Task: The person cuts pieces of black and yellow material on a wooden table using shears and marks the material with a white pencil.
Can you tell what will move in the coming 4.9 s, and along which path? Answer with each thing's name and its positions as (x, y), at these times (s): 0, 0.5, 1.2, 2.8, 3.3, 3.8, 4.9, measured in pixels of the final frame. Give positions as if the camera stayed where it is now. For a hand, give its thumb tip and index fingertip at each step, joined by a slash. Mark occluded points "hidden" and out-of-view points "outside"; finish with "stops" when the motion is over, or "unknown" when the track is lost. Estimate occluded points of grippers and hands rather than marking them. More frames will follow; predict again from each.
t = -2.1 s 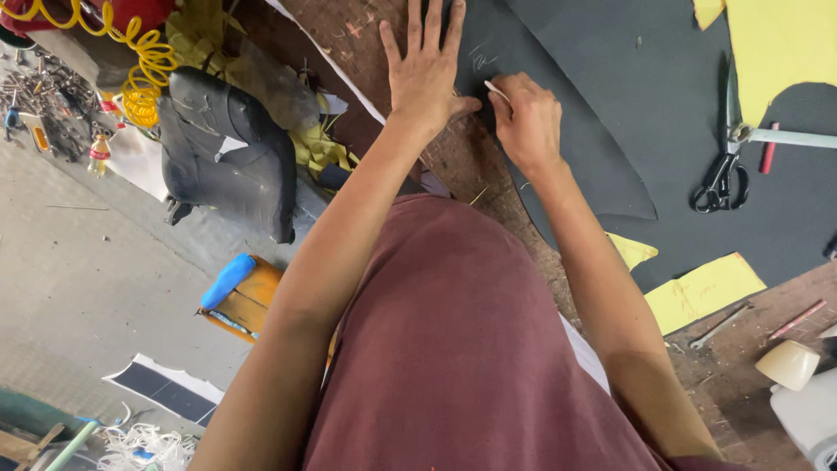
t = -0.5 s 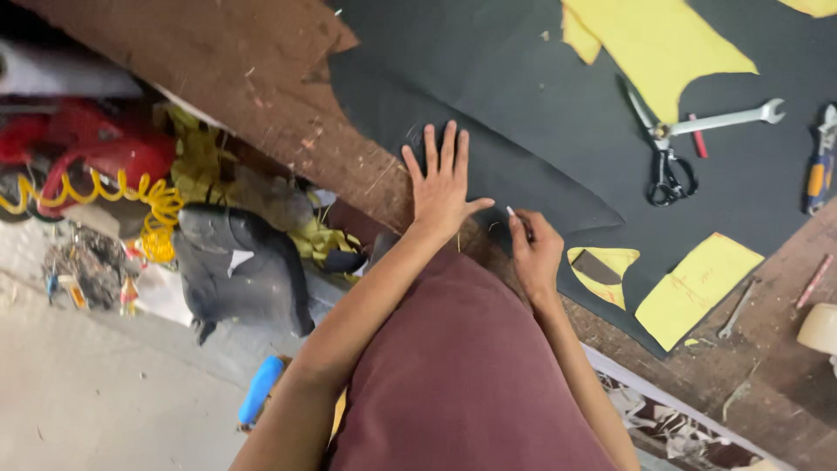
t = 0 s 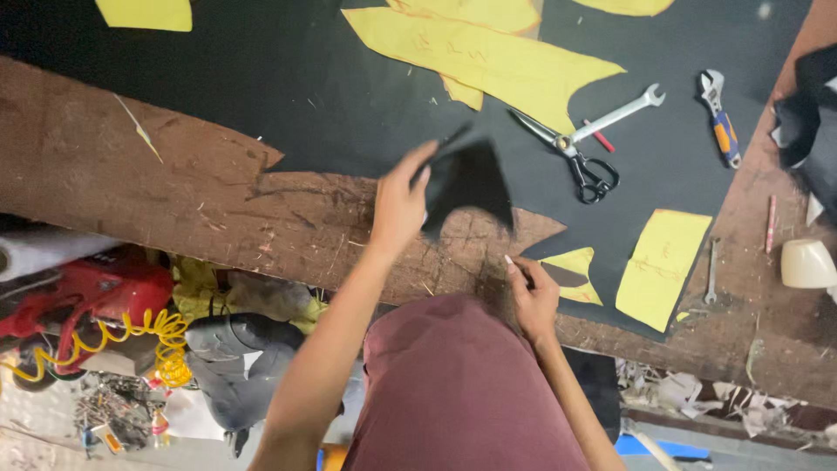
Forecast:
white pencil: (513, 266) (514, 279) (622, 298) (710, 249) stops
long curved black cut panel: (468, 181) (334, 18) hidden hidden hidden hidden hidden
red marker: (600, 136) (600, 136) (600, 136) (600, 136) (600, 136) hidden (572, 234)
left hand: (426, 173)/(428, 148) (380, 19)/outside (508, 260)/(531, 249) (520, 221)/(522, 210) (600, 157)/(624, 147) unknown
right hand: (510, 268)/(512, 262) (515, 286)/(518, 266) (613, 308)/(633, 284) (685, 260)/(698, 249) (681, 274)/(688, 264) (682, 289)/(689, 281) (579, 229)/(585, 225)

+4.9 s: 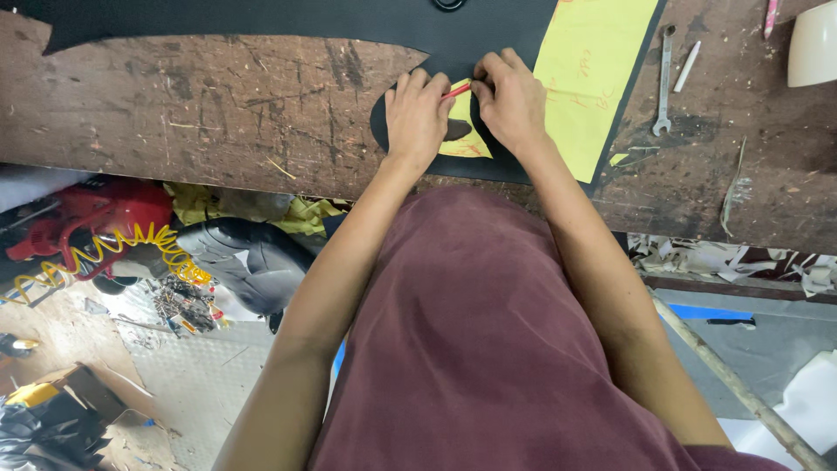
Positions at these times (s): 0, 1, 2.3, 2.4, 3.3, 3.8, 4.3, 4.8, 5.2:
black-handled shears: (449, 4) hidden hidden hidden (548, 232) stops
red marker: (455, 92) (437, 118) stops
small triangular yellow pattern: (462, 124) (462, 124) (462, 124) (462, 124) (462, 124) (462, 124) (445, 127) (442, 121) (443, 120)
left hand: (452, 99)/(445, 93) (340, 130)/(338, 124) (460, 172)/(488, 152) (459, 173)/(486, 151) (390, 149)/(378, 124) (408, 143)/(394, 117) (406, 134)/(390, 116) (401, 127)/(382, 102) (393, 123)/(378, 97)
right hand: (477, 84)/(482, 76) (627, 126)/(628, 119) unknown

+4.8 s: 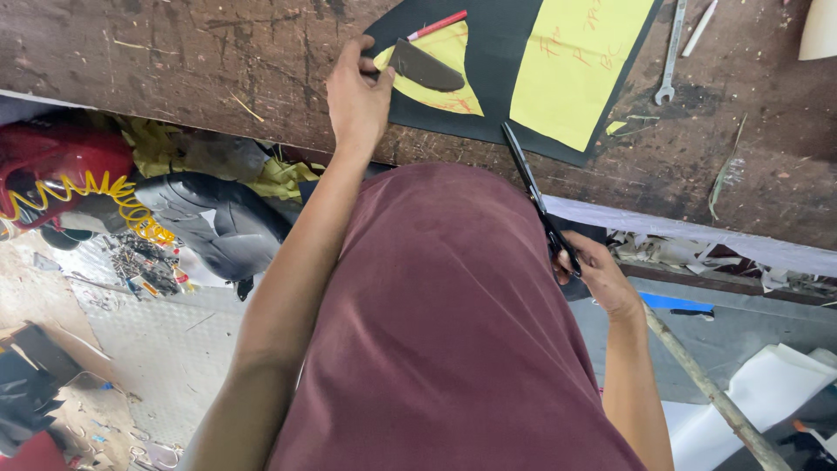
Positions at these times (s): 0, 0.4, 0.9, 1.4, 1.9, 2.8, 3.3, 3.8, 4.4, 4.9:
black-handled shears: (539, 200) (535, 205) (539, 212) (533, 210) (525, 197) (523, 184) (513, 172) (503, 157) (492, 146) (471, 144)
small triangular yellow pattern: (435, 71) (438, 73) (451, 62) (445, 72) stops
left hand: (389, 73)/(369, 39) (381, 67)/(365, 33) (433, 81)/(430, 47) (464, 94)/(465, 32) (460, 111)/(463, 26) (455, 111)/(458, 27) (454, 111)/(456, 25) (454, 113)/(454, 27) stops
right hand: (557, 255)/(549, 255) (557, 258)/(549, 257) (562, 263)/(547, 256) (556, 265)/(542, 257) (544, 252)/(534, 243) (539, 238)/(531, 225) (527, 229)/(521, 214) (517, 213)/(510, 200) (501, 210)/(496, 198) (468, 207)/(462, 193)

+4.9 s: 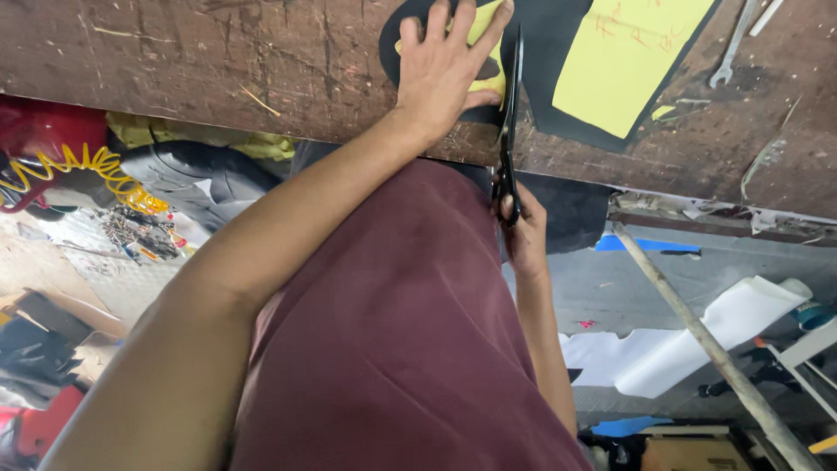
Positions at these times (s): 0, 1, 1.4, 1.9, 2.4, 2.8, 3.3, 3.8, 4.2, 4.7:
black-handled shears: (509, 128) (504, 116) (589, 180) (691, 131) (693, 100) (681, 98) (646, 105) (615, 114) (604, 115) (577, 115)
left hand: (491, 99)/(508, 1) (482, 107)/(509, 17) (502, 101)/(515, 10) (519, 138)/(544, 82) (534, 128)/(565, 75) (538, 125)/(565, 78) (494, 125)/(506, 101) (519, 122)/(519, 121) (525, 107)/(532, 112) (519, 109)/(524, 114)
right hand: (502, 200)/(493, 181) (498, 183)/(481, 165) (597, 246)/(586, 234) (757, 169)/(742, 169) (770, 130)/(740, 116) (764, 124)/(735, 113) (718, 135)/(694, 123) (696, 144)/(665, 134) (674, 152)/(648, 139) (631, 158)/(616, 148)

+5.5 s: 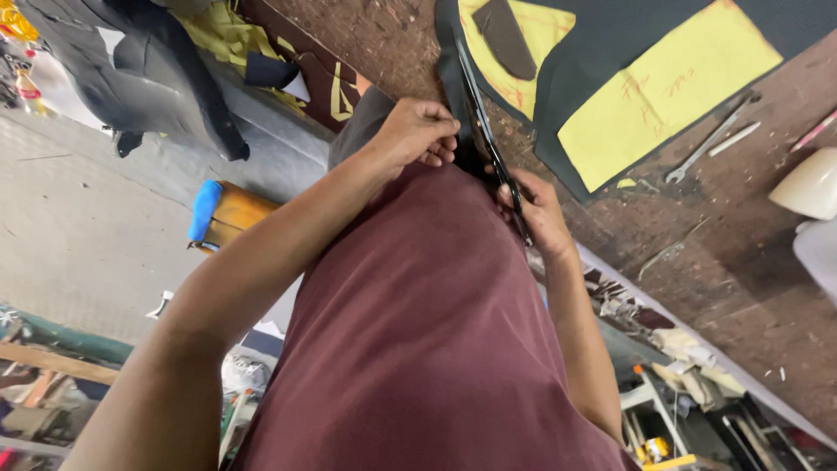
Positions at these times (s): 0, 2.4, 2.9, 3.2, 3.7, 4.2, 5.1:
black-handled shears: (484, 133) (684, 133) (707, 121) (730, 93) (730, 72) (728, 52) (722, 31)
left hand: (456, 123)/(455, 132) (608, 45)/(635, 3) (589, 89)/(645, 36) (580, 96)/(641, 33) (586, 88)/(637, 34) (588, 90)/(639, 32) (578, 79)/(568, 11)
right hand: (499, 191)/(489, 177) (726, 196)/(667, 188) (759, 178)/(706, 172) (783, 147)/(766, 125) (803, 121)/(780, 99) (802, 98)/(774, 73) (800, 68)/(774, 49)

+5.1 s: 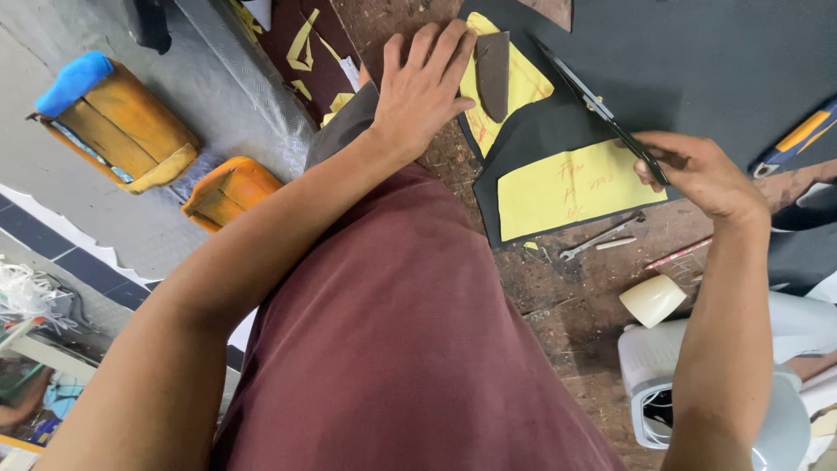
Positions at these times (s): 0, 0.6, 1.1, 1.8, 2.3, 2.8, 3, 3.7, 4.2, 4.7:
black-handled shears: (598, 107) (582, 84) (571, 73) (637, 100) (503, 186) (400, 164) (390, 145) (354, 118) (347, 126) (347, 126)
left hand: (469, 104)/(470, 30) (468, 107)/(469, 31) (467, 108)/(470, 33) (464, 97)/(463, 38) (395, 28)/outside outside outside (387, 16)/outside (380, 14)/outside (378, 14)/outside
right hand: (639, 165)/(628, 141) (621, 145)/(613, 122) (606, 133)/(597, 109) (641, 174)/(635, 153) (507, 250)/(497, 230) (399, 222)/(389, 206) (380, 211)/(364, 192) (324, 185)/(316, 160) (312, 182)/(317, 162) (315, 183)/(318, 163)

